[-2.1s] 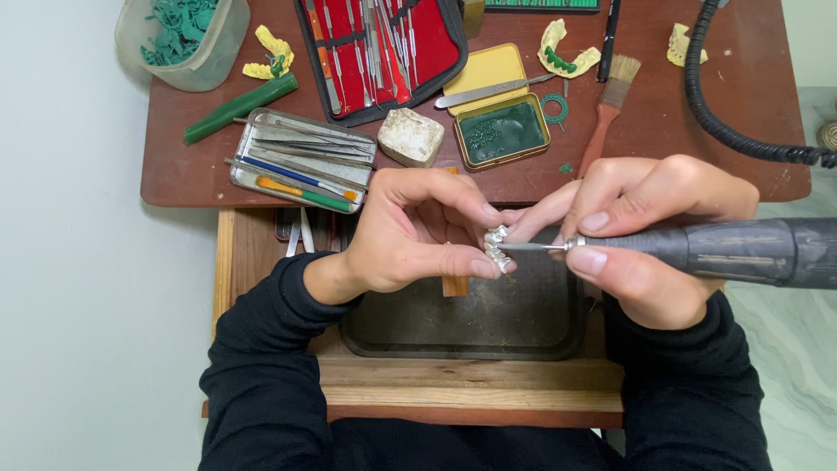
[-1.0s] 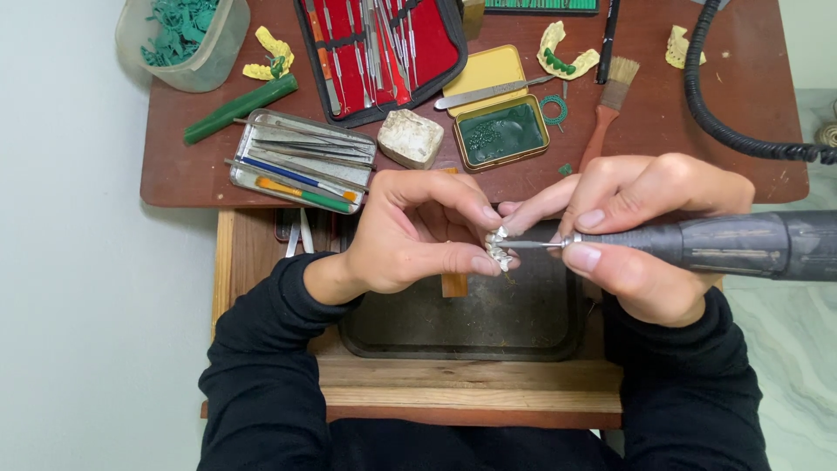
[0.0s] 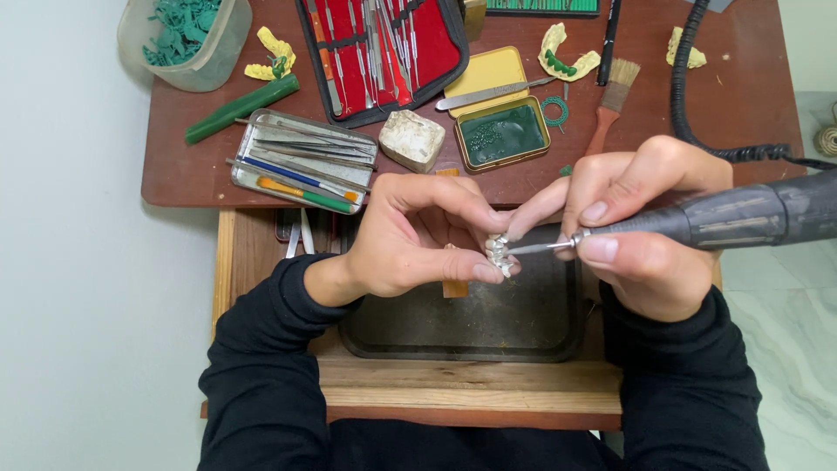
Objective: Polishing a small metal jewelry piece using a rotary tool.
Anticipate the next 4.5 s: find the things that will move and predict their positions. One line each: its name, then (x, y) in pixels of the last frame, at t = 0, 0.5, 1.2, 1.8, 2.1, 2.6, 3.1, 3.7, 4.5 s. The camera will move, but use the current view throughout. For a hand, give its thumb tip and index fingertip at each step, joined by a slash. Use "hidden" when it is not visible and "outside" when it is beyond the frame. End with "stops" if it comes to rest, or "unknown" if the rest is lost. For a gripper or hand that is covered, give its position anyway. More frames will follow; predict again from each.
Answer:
gray rotary tool: (706, 221) (700, 207) (701, 215) (700, 213) (699, 198) (693, 188) (686, 190) (687, 184) (708, 230)
left hand: (487, 277)/(492, 228) (486, 281)/(485, 228) (486, 275)/(488, 230) (486, 275)/(489, 229) (488, 283)/(484, 235) (491, 287)/(479, 244) (493, 289)/(485, 250) (493, 289)/(494, 245) (490, 287)/(482, 235)
right hand: (599, 248)/(616, 218) (596, 238)/(613, 210) (576, 245)/(599, 218) (576, 243)/(600, 219) (602, 233)/(609, 207) (593, 231)/(599, 207) (583, 238)/(592, 215) (581, 237)/(596, 211) (591, 264)/(612, 228)

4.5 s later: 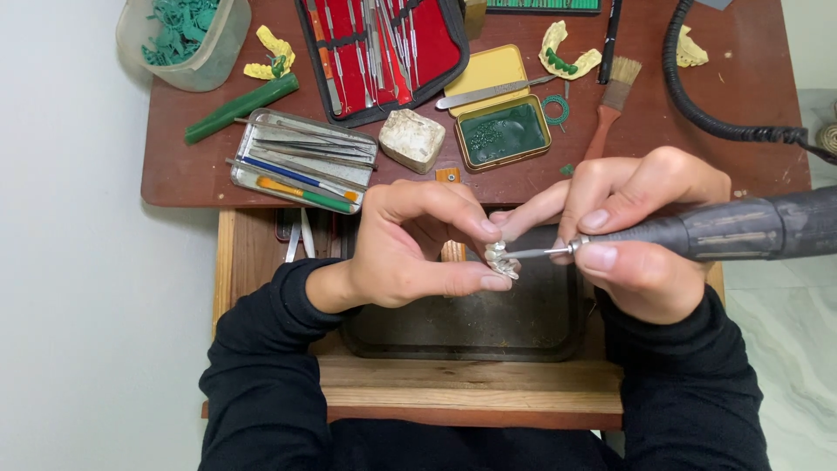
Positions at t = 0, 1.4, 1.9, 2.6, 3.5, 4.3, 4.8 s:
gray rotary tool: (711, 232) (712, 248) (710, 250) (716, 244) (709, 247) (710, 249) (715, 232)

